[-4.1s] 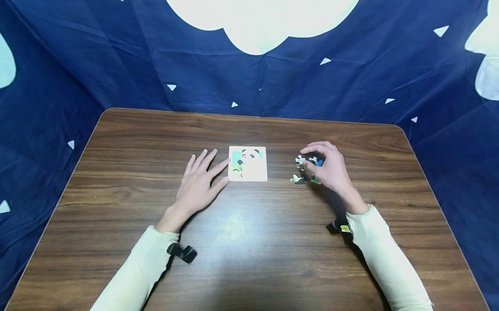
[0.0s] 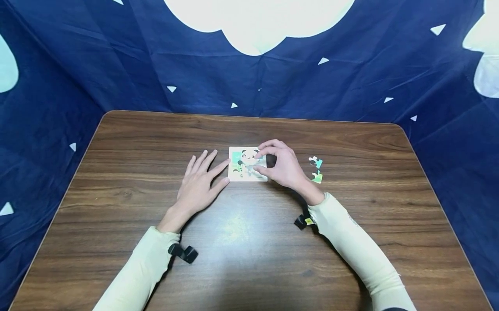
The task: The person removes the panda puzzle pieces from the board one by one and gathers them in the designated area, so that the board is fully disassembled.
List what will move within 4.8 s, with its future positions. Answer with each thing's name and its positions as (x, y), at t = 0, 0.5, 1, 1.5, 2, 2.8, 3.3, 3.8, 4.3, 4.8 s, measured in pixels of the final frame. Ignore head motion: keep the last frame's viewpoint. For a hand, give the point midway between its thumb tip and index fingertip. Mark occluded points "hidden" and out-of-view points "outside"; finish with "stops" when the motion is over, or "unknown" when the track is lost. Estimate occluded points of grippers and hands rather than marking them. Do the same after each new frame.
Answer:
right hand: (248, 163) (247, 163) (246, 163) (245, 163) (241, 162) (240, 162) (241, 162) (243, 159) (247, 153) (261, 158)

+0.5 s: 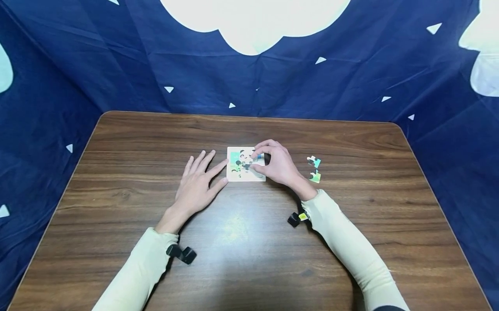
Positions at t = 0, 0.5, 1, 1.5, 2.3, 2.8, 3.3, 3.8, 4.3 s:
right hand: (245, 163) (244, 163) (243, 163) (239, 162) (238, 162) (239, 161) (241, 159) (245, 153) (259, 157)

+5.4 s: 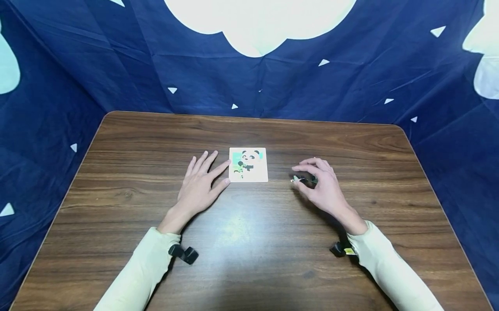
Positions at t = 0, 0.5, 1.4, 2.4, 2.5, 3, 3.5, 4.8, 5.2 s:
black, white and green puzzle piece: (297, 180) (297, 180) (298, 180) (295, 179) (294, 178) (291, 179) (282, 178) (252, 174) (250, 173)
right hand: (287, 177) (294, 180) (298, 183) (295, 181) (294, 181) (291, 182) (282, 181) (251, 177) (248, 174)

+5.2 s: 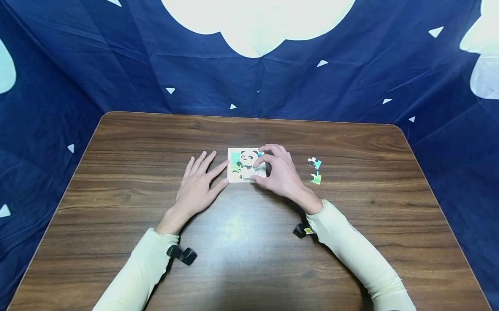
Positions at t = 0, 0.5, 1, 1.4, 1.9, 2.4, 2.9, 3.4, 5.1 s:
right hand: (247, 174) (245, 174) (245, 174) (244, 173) (239, 174) (241, 174) (242, 171) (253, 158) (306, 160)

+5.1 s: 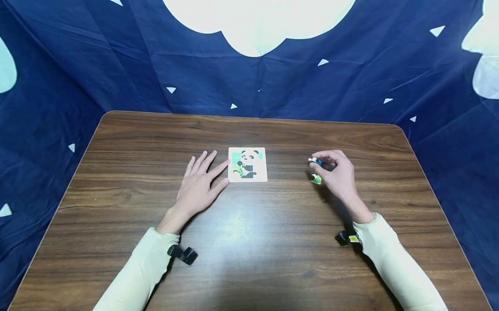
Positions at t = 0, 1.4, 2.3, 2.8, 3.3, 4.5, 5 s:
turquoise, white and black puzzle piece: (315, 162) (316, 162) (315, 162) (314, 160) (313, 159) (287, 164) (272, 167)
right hand: (307, 160) (315, 163) (314, 163) (314, 161) (313, 159) (286, 166) (271, 168)

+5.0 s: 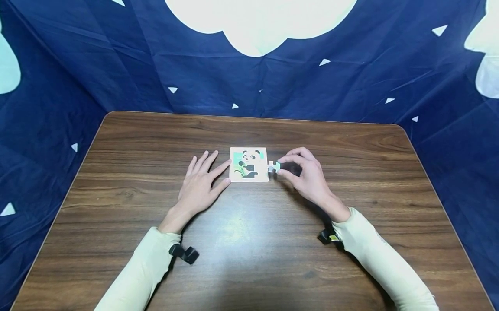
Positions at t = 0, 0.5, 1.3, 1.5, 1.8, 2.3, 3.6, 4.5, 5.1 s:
turquoise, white and black puzzle piece: (274, 167) (265, 167) (259, 163) stops
right hand: (272, 168) (263, 166) (258, 162) (257, 162) (256, 162) (255, 163) (253, 164) (253, 164) (254, 160)

